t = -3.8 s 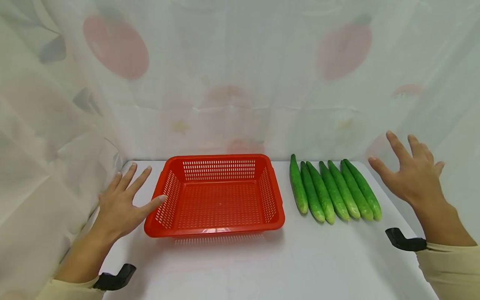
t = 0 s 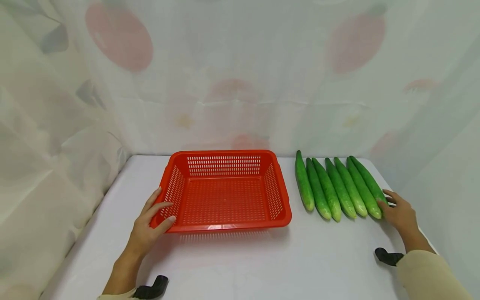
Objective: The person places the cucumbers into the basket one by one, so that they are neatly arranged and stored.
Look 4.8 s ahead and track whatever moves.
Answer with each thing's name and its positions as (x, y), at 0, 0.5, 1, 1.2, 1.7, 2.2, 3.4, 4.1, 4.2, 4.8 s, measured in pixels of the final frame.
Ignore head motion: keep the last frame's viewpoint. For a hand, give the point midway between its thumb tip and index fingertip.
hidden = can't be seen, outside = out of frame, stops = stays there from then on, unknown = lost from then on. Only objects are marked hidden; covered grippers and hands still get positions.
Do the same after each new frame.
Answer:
long green cucumber: (371, 183) (373, 184) (390, 188) (392, 184) (388, 173) (376, 165) (325, 158) (276, 176) (268, 181) (244, 194)
right hand: (378, 196) (385, 200) (409, 200) (411, 198) (411, 185) (405, 177) (364, 167) (309, 177) (300, 179) (269, 188)

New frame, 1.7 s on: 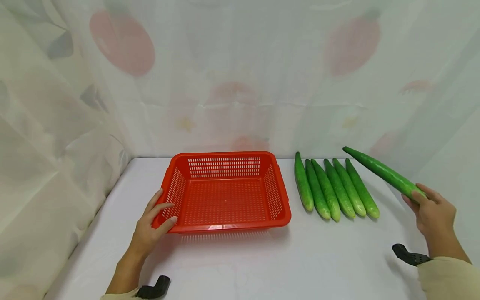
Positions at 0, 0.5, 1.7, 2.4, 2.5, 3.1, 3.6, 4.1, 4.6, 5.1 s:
long green cucumber: (385, 173) (373, 166) (322, 159) (275, 177) (268, 182) (244, 195) (231, 205) (231, 211) (227, 215) (226, 217)
right hand: (408, 185) (402, 177) (361, 167) (307, 178) (299, 180) (269, 189) (253, 196) (245, 203) (242, 208) (240, 209)

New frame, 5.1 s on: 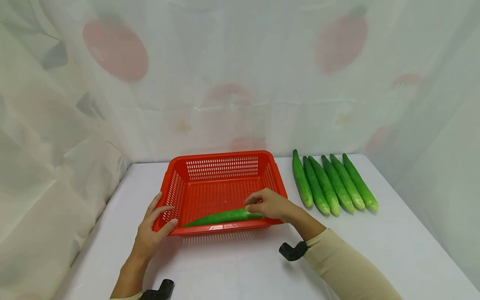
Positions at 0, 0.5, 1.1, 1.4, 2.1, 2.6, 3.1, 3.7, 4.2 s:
right hand: (239, 209) (243, 199) (268, 182) (288, 175) (330, 167) (365, 161) (374, 163) (374, 171) (369, 179)

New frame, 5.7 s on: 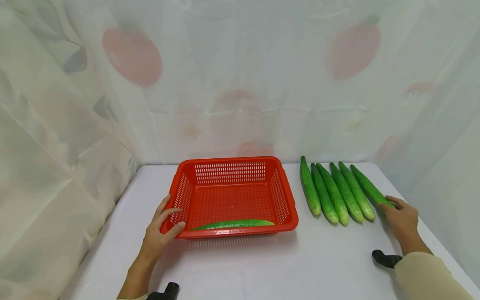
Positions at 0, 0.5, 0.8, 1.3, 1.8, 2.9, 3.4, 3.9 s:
long green cucumber: (373, 191) (376, 182) (376, 179) (371, 172) (362, 167) (333, 166) (312, 169) (289, 173)
right hand: (382, 200) (386, 192) (388, 188) (387, 183) (380, 179) (359, 175) (337, 174) (312, 176)

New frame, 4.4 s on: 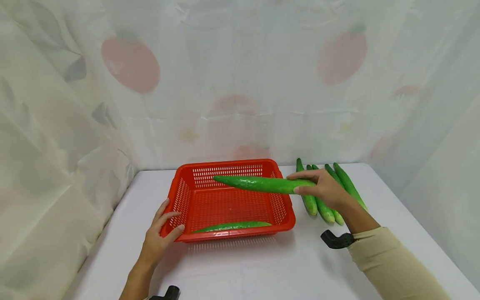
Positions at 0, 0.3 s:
long green cucumber: (265, 185) (256, 189)
right hand: (287, 186) (276, 189)

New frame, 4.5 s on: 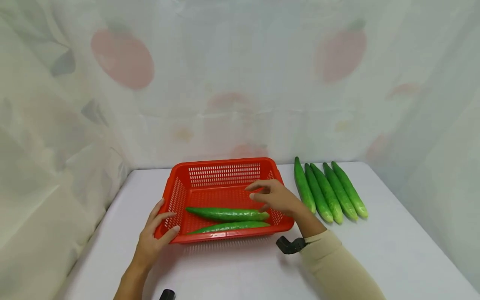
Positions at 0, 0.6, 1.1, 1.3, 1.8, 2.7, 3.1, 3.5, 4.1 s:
long green cucumber: (349, 189) (349, 189) (349, 189) (349, 189) (349, 189) (349, 189) (350, 187) (350, 187) (360, 187)
right hand: (243, 196) (281, 185) (315, 180) (324, 180) (352, 179) (359, 193) (356, 199) (357, 201) (374, 198)

